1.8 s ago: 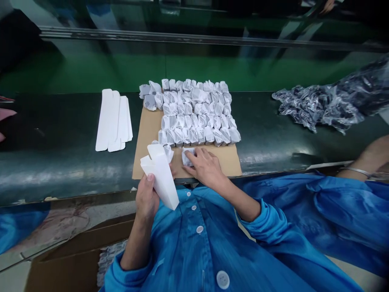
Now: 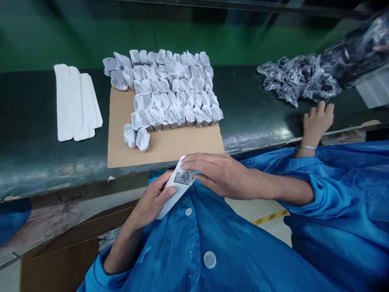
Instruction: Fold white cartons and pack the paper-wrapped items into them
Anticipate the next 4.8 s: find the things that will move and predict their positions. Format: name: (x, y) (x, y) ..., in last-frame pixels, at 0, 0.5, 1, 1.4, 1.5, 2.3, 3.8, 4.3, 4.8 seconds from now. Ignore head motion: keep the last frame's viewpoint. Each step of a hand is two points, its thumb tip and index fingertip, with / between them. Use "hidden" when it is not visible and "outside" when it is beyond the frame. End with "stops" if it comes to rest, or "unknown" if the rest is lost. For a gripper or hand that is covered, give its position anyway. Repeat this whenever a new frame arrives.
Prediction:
white carton: (174, 190) (189, 166) (246, 113) (246, 113) (246, 113) hidden hidden hidden hidden
white carton: (68, 102) (68, 102) (63, 101) (164, 132) (166, 143) (188, 150) (168, 175) (164, 175) (131, 164)
left hand: (180, 186)/(185, 174) (187, 178)/(186, 155) (68, 106)/(49, 104) (158, 151)/(149, 148) (158, 162)/(148, 145) (149, 154)/(147, 140) (178, 171)/(157, 147) (172, 171)/(160, 151) (98, 162)/(58, 151)
right hand: (194, 179)/(180, 175) (200, 167)/(197, 169) (260, 81)/(267, 83) (174, 132)/(168, 118) (176, 143)/(169, 138) (200, 154)/(196, 139) (171, 160)/(164, 158) (167, 170)/(157, 165) (155, 176)/(147, 165)

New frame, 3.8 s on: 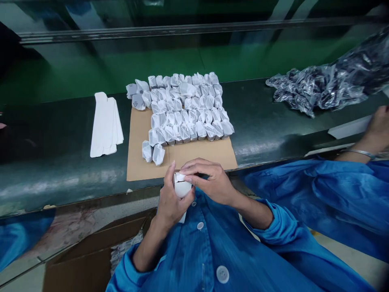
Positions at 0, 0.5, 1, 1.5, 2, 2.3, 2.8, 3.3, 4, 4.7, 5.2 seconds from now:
white carton: (182, 191) (179, 190) (148, 179) (129, 188) (151, 180) (150, 179) (156, 177) (175, 192) (181, 192) (200, 214) (192, 215)
paper-wrapped item: (159, 154) (159, 154) (159, 154) (161, 151) (210, 153) (209, 153) (213, 146) (215, 150) (205, 170) (210, 205) (208, 206)
left hand: (191, 187)/(172, 163) (185, 186)/(174, 166) (122, 179)/(91, 170) (137, 187)/(130, 175) (165, 178)/(156, 163) (174, 175)/(166, 157) (179, 174)/(182, 165) (177, 188)/(185, 181) (193, 197)/(208, 193) (205, 202)/(206, 208) (205, 221)/(199, 184)
right hand: (185, 177)/(179, 175) (182, 186)/(172, 181) (169, 191)/(161, 179) (167, 157)/(159, 158) (214, 156)/(221, 153) (212, 158)/(209, 146) (211, 150)/(211, 140) (218, 158)/(216, 148) (212, 188)/(202, 182) (227, 219)/(215, 210) (219, 215)/(206, 207)

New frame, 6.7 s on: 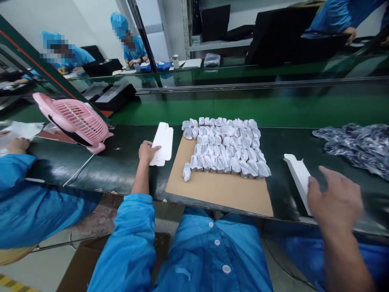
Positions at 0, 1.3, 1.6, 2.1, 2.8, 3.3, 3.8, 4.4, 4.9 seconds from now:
white carton: (160, 144) (230, 217) (223, 194) (205, 213) (205, 214) (206, 214) (202, 215) (188, 211) (152, 186)
paper-wrapped item: (187, 171) (187, 171) (187, 171) (187, 171) (187, 171) (187, 171) (187, 171) (187, 171) (203, 179)
left hand: (157, 146)/(152, 145) (202, 203)/(205, 203) (219, 220)/(199, 184) (212, 214)/(208, 197) (212, 217)/(200, 184) (209, 218)/(207, 189) (206, 214)/(204, 186) (187, 219)/(190, 196) (156, 190)/(153, 178)
right hand: (307, 177)/(316, 167) (239, 223)/(227, 206) (233, 208)/(233, 188) (218, 199)/(211, 195) (212, 204)/(205, 200) (211, 214)/(206, 204) (207, 209)/(199, 202) (189, 208)/(187, 200) (207, 179)/(197, 177)

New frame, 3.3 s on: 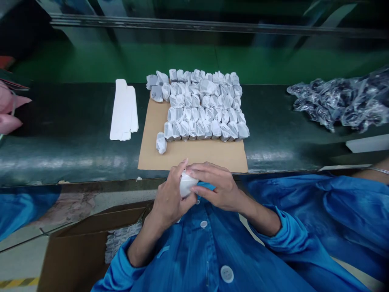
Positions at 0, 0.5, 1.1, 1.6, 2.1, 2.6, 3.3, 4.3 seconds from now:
white carton: (187, 187) (183, 188) (167, 186) (114, 167) (147, 157) (155, 172) (173, 176) (289, 140)
white carton: hidden hidden (121, 110) (121, 110) (121, 110) (121, 110) (121, 110) (179, 150)
paper-wrapped item: (161, 143) (161, 143) (161, 143) (181, 148) (206, 153) (191, 173) hidden hidden
left hand: (191, 187)/(187, 159) (188, 185)/(182, 157) (167, 192)/(167, 170) (124, 169)/(116, 156) (166, 164)/(168, 142) (167, 181)/(182, 183) (198, 177)/(206, 162) (191, 174)/(183, 160)
right hand: (193, 186)/(186, 177) (188, 182)/(178, 177) (167, 183)/(164, 175) (185, 148)/(173, 147) (208, 163)/(210, 150) (203, 176)/(192, 167) (207, 164)/(204, 143) (213, 160)/(205, 151)

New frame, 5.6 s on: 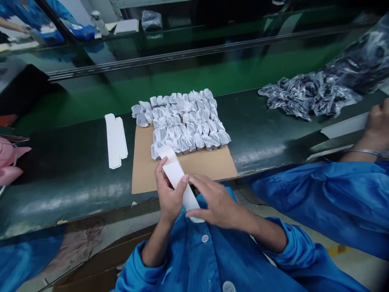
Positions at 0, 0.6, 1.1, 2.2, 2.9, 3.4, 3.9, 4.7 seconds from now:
white carton: (180, 183) (182, 198) (184, 206) (175, 175) (170, 179) (171, 175) (179, 177) (166, 184)
paper-wrapped item: (224, 138) (224, 138) (224, 138) (217, 139) (235, 151) (242, 157) (213, 176) hidden
left hand: (190, 175)/(169, 159) (189, 194)/(187, 181) (193, 200)/(177, 166) (174, 178)/(173, 166) (191, 177)/(191, 160) (187, 176)/(197, 172) (185, 185)/(198, 183) (202, 188)/(208, 180)
right hand: (184, 203)/(186, 170) (188, 167)/(189, 170) (188, 182)/(182, 181) (212, 144)/(209, 138) (235, 150)/(237, 139) (250, 157)/(240, 151) (221, 176)/(215, 161) (195, 173)/(193, 157)

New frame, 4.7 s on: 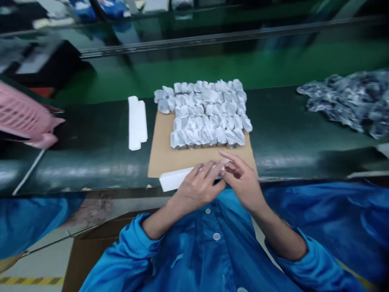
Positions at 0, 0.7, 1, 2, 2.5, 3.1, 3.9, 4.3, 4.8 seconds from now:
white carton: (190, 176) (295, 149) (295, 149) hidden hidden hidden hidden hidden hidden
white carton: (134, 123) (121, 118) (192, 143) (232, 152) (208, 181) (212, 190) (193, 170) (190, 170) (187, 172)
paper-wrapped item: (239, 138) (239, 138) (239, 138) (239, 138) (239, 138) (239, 138) (239, 138) (240, 136) (249, 152)
left hand: (221, 186)/(228, 179) (121, 122)/(117, 124) (187, 158)/(183, 156) (189, 172)/(182, 152) (214, 177)/(206, 159) (221, 185)/(201, 154) (197, 169)/(181, 147) (203, 178)/(201, 157) (208, 174)/(218, 171)
right hand: (216, 169)/(216, 152) (264, 127)/(258, 116) (206, 149)/(205, 130) (234, 167)/(241, 150) (219, 178)/(210, 166) (216, 170)/(214, 168) (207, 184)/(200, 170) (241, 145)/(242, 129) (255, 153)/(245, 145)

